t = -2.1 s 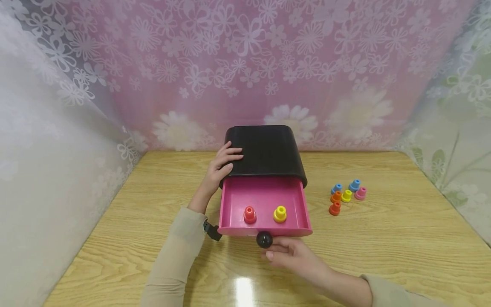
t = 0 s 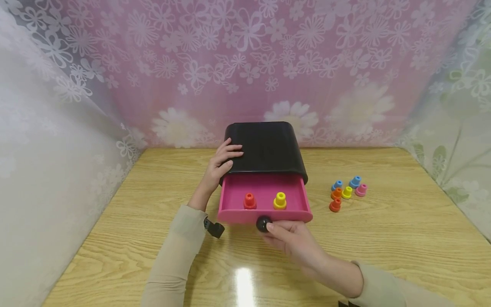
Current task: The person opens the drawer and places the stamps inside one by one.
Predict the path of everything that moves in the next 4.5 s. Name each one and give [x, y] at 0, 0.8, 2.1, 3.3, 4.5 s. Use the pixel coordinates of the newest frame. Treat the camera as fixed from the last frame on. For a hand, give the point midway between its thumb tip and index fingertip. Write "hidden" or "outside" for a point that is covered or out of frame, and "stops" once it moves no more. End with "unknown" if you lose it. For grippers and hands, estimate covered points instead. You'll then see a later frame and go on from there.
pink drawer with black knob: [265, 203] [264, 193] [263, 183] stops
right hand: [268, 225] [268, 208] [268, 192] [268, 192] [268, 212]

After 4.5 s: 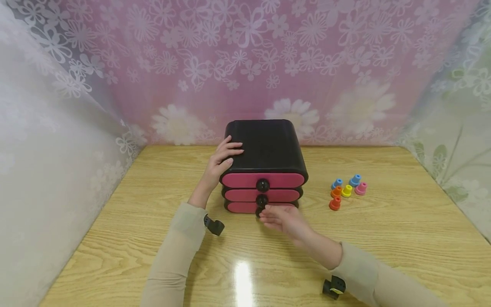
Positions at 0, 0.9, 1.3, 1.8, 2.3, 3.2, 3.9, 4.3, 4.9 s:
pink drawer with black knob: [262, 195] [263, 197] [264, 197] [263, 197] [263, 202] [264, 209] [264, 215] stops
right hand: [268, 210] [268, 202] [267, 201] [267, 201] [267, 206] [268, 225] [269, 234] stops

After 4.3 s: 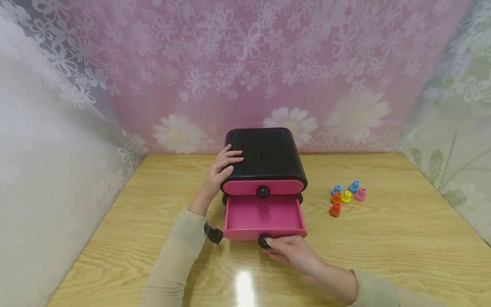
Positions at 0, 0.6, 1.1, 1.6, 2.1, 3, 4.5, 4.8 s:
right hand: [270, 242] [268, 240] [268, 243] [269, 251] [270, 257] [289, 266] [362, 175] [368, 174]

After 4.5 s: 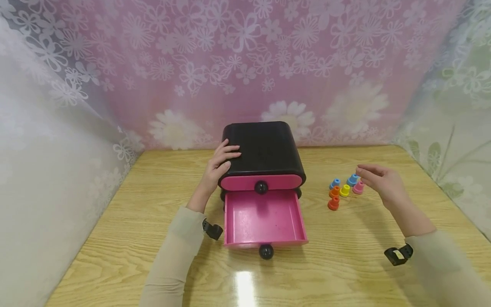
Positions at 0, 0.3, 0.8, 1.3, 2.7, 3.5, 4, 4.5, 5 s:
pink stamp: [358, 188] [358, 188] [359, 190] [358, 189] [328, 195] [264, 230] [248, 232] [247, 228] [247, 227]
right hand: [361, 169] [366, 168] [364, 181] [364, 186] [336, 193] [271, 230] [253, 231] [251, 226] [250, 224]

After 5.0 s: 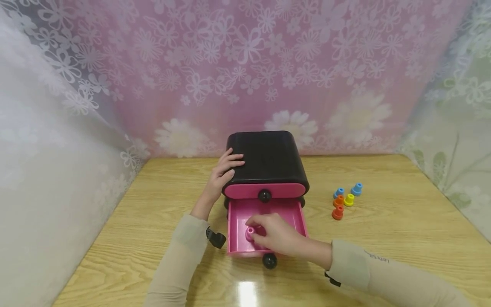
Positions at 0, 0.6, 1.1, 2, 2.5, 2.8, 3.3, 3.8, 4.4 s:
right hand: [253, 231] [257, 228] [276, 220] [342, 191] [361, 181] [367, 177] [366, 177] [364, 184] [362, 188]

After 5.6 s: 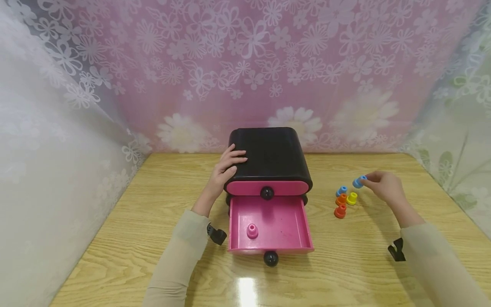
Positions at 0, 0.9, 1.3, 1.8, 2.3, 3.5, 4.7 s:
blue stamp: [360, 182] [338, 191] [321, 200] [296, 216] [274, 223] [271, 229] [271, 229]
right hand: [366, 179] [345, 190] [328, 200] [302, 215] [280, 224] [277, 231] [281, 228]

